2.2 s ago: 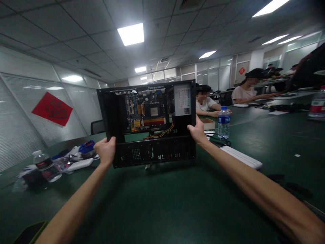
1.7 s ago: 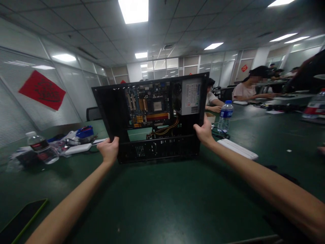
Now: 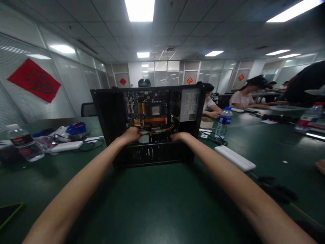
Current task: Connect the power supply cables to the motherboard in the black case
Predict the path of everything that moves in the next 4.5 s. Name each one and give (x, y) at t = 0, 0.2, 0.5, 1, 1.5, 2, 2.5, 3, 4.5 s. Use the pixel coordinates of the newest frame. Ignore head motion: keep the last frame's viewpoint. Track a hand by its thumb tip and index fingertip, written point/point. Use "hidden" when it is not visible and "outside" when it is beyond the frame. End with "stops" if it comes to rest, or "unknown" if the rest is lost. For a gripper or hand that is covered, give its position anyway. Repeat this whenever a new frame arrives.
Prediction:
multicolored power supply cable bundle: (160, 131) (158, 130) (155, 128) (155, 133) (166, 140) (183, 147) (179, 145) (155, 114) (153, 127)
left hand: (140, 134)/(141, 135) (140, 128)/(139, 131) (137, 129)/(141, 126) (141, 138)/(147, 131) (145, 130)/(152, 127) (151, 139)/(161, 132) (167, 137)/(170, 136) (166, 138)/(170, 123) (150, 112)/(154, 119)
right hand: (172, 144)/(170, 145) (171, 142)/(170, 144) (165, 132)/(166, 131) (163, 124)/(162, 124) (169, 138)/(167, 131) (189, 143)/(186, 143) (191, 158)/(188, 152) (161, 109)/(166, 119) (154, 111)/(158, 116)

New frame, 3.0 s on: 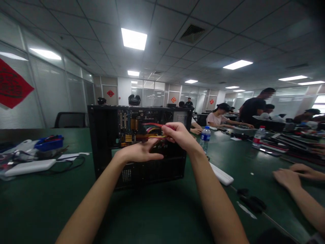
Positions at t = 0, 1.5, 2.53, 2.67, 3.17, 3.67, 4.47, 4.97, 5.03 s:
multicolored power supply cable bundle: (155, 134) (149, 144) (149, 151) stops
left hand: (163, 156)/(165, 141) (146, 130)/(149, 136) (144, 147)/(141, 147) stops
right hand: (161, 129)/(163, 138) (150, 129)/(153, 134) (151, 146)/(153, 148) stops

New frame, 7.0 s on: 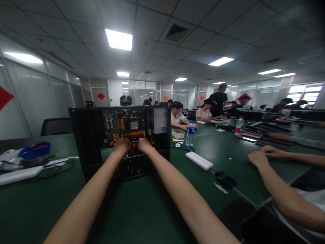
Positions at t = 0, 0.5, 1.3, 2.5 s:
left hand: (132, 142)/(130, 144) (131, 143)/(129, 145) (129, 157)/(116, 164) (126, 162)/(114, 167)

